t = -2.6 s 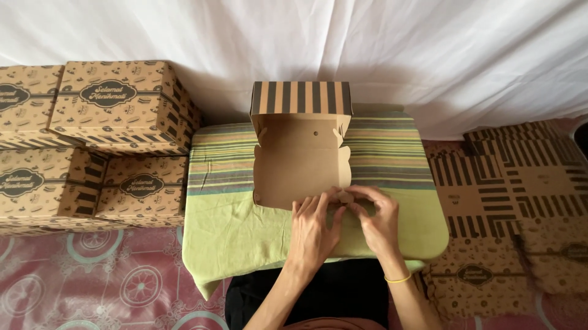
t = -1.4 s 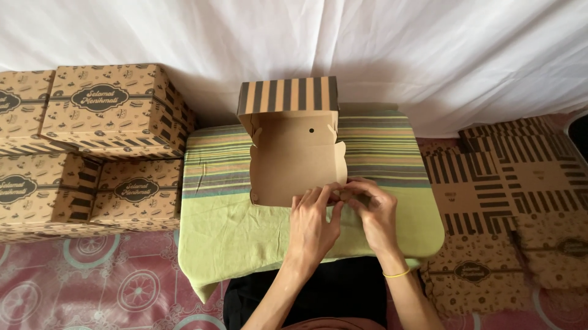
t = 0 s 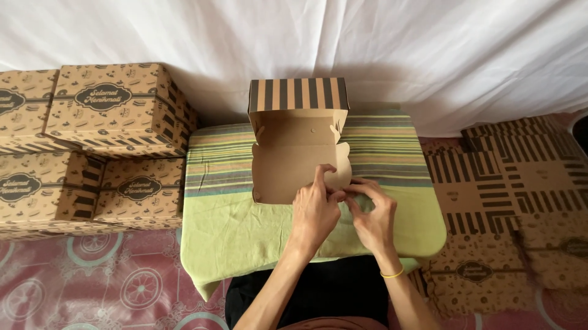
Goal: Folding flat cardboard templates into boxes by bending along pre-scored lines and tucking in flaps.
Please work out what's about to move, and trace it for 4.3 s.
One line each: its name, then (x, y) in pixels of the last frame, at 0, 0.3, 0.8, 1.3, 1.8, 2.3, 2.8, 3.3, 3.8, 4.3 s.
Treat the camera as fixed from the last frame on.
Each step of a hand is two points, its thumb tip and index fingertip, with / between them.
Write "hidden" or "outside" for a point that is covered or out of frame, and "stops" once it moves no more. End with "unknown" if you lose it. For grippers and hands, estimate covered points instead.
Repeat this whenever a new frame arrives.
printed brown cardboard box: (300, 147) (299, 145) (297, 147) (294, 148) (298, 147) (295, 148) (298, 147) (299, 148) (301, 143) (315, 150)
left hand: (340, 194)/(336, 174) (333, 196)/(335, 174) (332, 198)/(335, 169) (333, 199)/(332, 160) (334, 202)/(329, 158) (325, 200)/(331, 160) (326, 198)/(337, 167) (261, 202)/(249, 168) (280, 216)/(271, 210) (355, 227)/(370, 196)
right hand: (344, 198)/(343, 190) (346, 196)/(342, 189) (344, 202)/(343, 187) (339, 203)/(335, 189) (335, 200)/(341, 193) (338, 202)/(335, 195) (338, 199)/(335, 196) (333, 201)/(336, 211) (365, 199)/(379, 173) (338, 202)/(380, 176)

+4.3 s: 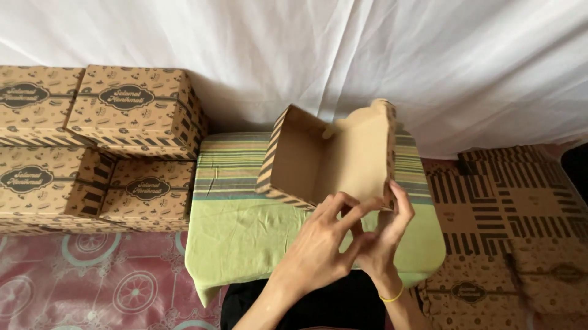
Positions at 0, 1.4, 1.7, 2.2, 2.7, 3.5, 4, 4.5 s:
printed brown cardboard box: (331, 160) (330, 169) (332, 170) (329, 173) (329, 171) (319, 166) stops
left hand: (367, 235)/(384, 205) (282, 160)/(290, 126) (270, 156)/(293, 135) (258, 178)/(290, 150) (287, 206)/(295, 176) (280, 183)/(279, 166) (263, 155)/(279, 128) (262, 156)/(281, 129)
right hand: (347, 211)/(391, 189) (383, 154)/(372, 134) (378, 170)/(375, 145) (388, 198)/(365, 158) (379, 217)/(374, 192) (367, 199)/(367, 184) (367, 166)/(361, 143) (367, 162)/(363, 141)

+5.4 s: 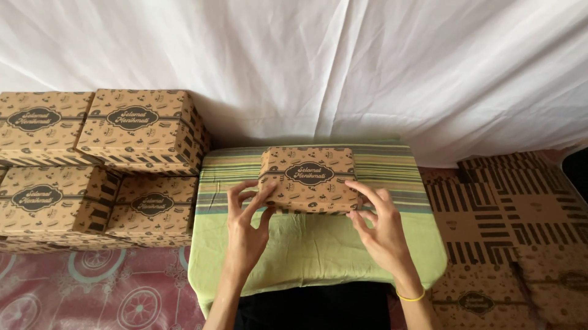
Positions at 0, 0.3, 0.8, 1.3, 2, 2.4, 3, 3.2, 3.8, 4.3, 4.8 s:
printed brown cardboard box: (309, 179) (312, 178) (310, 179) (310, 179) (309, 175) (310, 176) (323, 176) (312, 177) (144, 217) (136, 201) (136, 201)
left hand: (274, 209)/(274, 184) (274, 210)/(279, 184) (275, 211)/(274, 187) (278, 214)/(274, 192) (349, 197)/(338, 165) (323, 165)/(310, 138) (307, 198)/(282, 164) (284, 195)/(263, 173) (79, 245)/(64, 254) (173, 235)/(132, 231) (183, 216)/(155, 204)
right hand: (351, 214)/(348, 183) (346, 210)/(348, 180) (347, 213)/(347, 191) (347, 213)/(348, 191) (346, 204)/(345, 183) (346, 214)/(343, 184) (351, 213)/(361, 186) (348, 217)/(366, 183) (341, 216)/(339, 204) (339, 217)/(336, 210) (338, 217)/(335, 210)

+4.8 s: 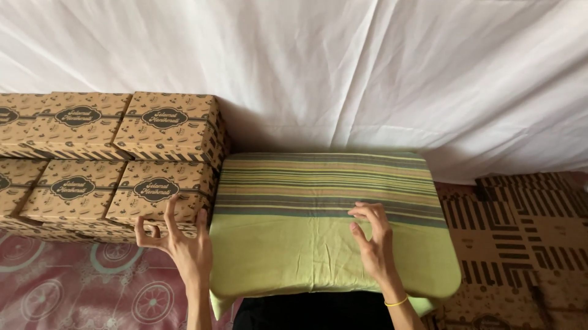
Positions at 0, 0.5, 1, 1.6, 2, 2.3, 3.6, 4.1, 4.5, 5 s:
striped cardboard box template: (483, 261) (483, 261) (483, 261) (483, 261) (483, 261) (483, 261) (483, 261) (486, 268) (489, 267) (526, 238)
left hand: (204, 212)/(180, 198) (257, 229)/(250, 208) (259, 231)/(249, 208) (258, 230)/(248, 207) (259, 230)/(249, 208) (258, 230)/(249, 210) (257, 230)/(247, 211) stops
right hand: (351, 222)/(348, 216) (357, 220)/(352, 215) (446, 235)/(442, 225) (441, 258)/(454, 250) (437, 258)/(447, 245) (434, 257)/(441, 245) (434, 269)/(431, 259) (444, 276)/(441, 257) (486, 283)/(482, 283) outside

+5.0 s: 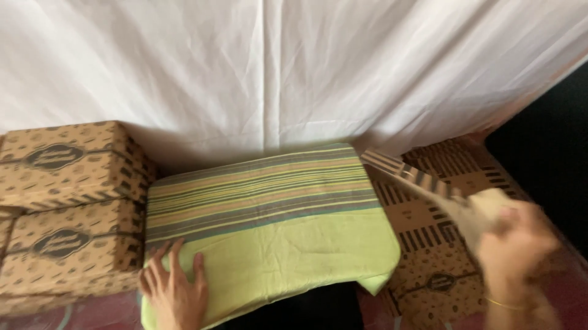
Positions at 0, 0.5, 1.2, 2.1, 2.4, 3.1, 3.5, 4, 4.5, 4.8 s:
striped cardboard box template: (446, 202) (383, 208) (281, 218) (268, 253) (271, 255) (272, 253) (271, 253) (272, 253) (273, 256) (272, 258)
left hand: (200, 256)/(180, 241) (196, 257)/(185, 245) (204, 275)/(172, 247) (228, 230)/(200, 198) (268, 238)/(245, 199) (205, 204)/(185, 190) (218, 203)/(202, 177) (240, 221)/(233, 183) (215, 219)/(214, 197) (205, 216)/(204, 191)

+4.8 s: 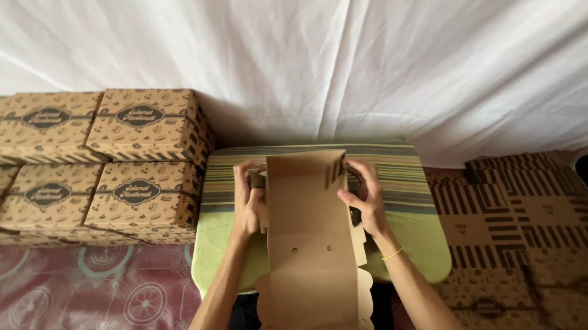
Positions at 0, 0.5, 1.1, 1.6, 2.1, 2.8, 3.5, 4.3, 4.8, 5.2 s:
left hand: (256, 190)/(259, 166) (272, 180)/(272, 166) (347, 191)/(351, 167) (343, 176)/(350, 167) (340, 173)/(350, 164) (340, 176)/(350, 165) (338, 176)/(349, 165) (340, 178)/(350, 164) (336, 176)/(345, 157) (346, 179)/(350, 163)
right hand: (337, 193)/(350, 160) (352, 186)/(347, 158) (353, 184)/(351, 160) (358, 180)/(358, 158) (353, 179)/(360, 158) (354, 176)/(360, 158) stops

